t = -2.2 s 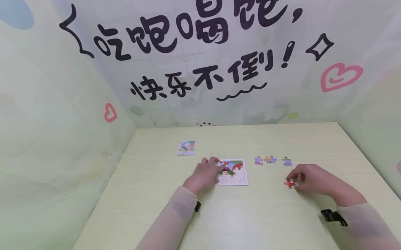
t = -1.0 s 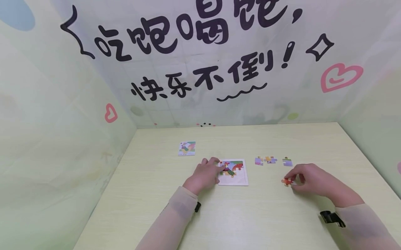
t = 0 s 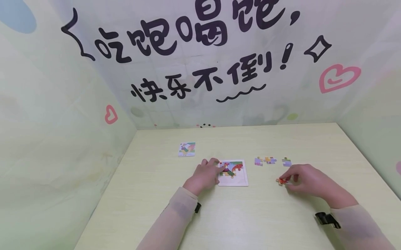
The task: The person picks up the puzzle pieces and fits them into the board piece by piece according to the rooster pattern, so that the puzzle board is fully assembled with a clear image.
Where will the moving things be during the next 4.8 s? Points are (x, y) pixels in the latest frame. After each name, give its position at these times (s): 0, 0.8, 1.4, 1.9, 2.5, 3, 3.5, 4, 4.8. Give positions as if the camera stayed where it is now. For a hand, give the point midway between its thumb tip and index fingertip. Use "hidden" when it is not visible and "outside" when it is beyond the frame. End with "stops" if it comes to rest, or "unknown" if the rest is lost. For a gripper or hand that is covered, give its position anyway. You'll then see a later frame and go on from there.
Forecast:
red-orange puzzle piece: (281, 181) (273, 180) (264, 179) (259, 177) (255, 176) (252, 175) (247, 173) (244, 173) (239, 171)
right hand: (286, 185) (278, 183) (269, 182) (264, 181) (261, 179) (256, 179) (252, 177) (249, 176) (243, 175)

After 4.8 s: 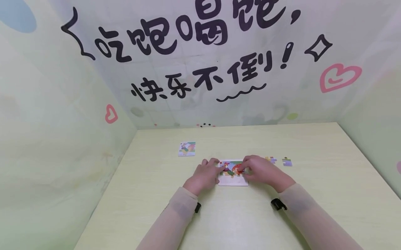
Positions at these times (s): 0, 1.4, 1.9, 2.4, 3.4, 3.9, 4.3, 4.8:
right hand: (243, 175) (242, 174) (242, 174) (242, 172) (254, 168) (259, 165) stops

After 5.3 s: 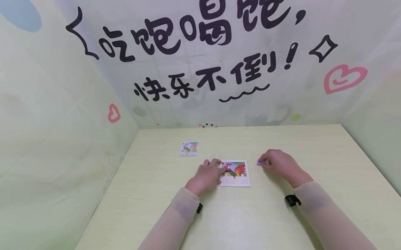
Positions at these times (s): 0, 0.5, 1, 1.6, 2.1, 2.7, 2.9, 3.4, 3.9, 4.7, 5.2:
purple corner puzzle piece: (260, 162) (259, 163) (258, 163) (255, 165) (253, 166) (249, 168) (248, 168) (245, 171) (240, 175) (233, 180) (229, 181)
right hand: (262, 166) (261, 166) (260, 167) (257, 167) (255, 168) (252, 171) (251, 171) (247, 174) (242, 178) (236, 183) (233, 183)

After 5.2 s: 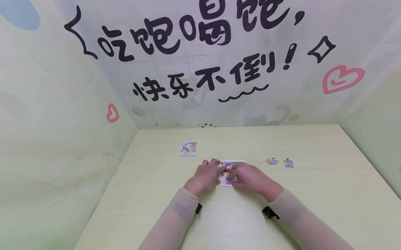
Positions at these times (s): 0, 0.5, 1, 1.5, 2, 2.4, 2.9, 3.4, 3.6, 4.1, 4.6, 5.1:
right hand: (232, 183) (230, 182) (229, 182) (228, 182) (229, 183) (231, 182) (238, 181) (249, 177) (250, 176) (253, 175) (257, 170) (264, 166)

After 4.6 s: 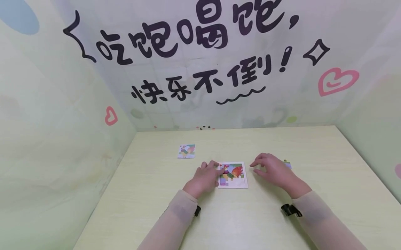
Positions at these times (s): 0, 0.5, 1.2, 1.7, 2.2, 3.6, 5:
yellow and purple puzzle piece: hidden hidden (271, 163) (271, 163) (271, 164) (264, 167) (251, 170)
right hand: (255, 171) (262, 167) (270, 165) (271, 166) (270, 166) (264, 169) (252, 173)

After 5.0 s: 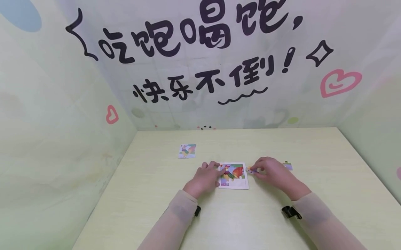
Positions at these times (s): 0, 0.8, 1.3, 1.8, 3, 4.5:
yellow and purple puzzle piece: (253, 171) (245, 175) (241, 179) (237, 180) (234, 182) (234, 182)
right hand: (254, 174) (247, 178) (242, 181) (239, 183) (236, 184) (242, 182)

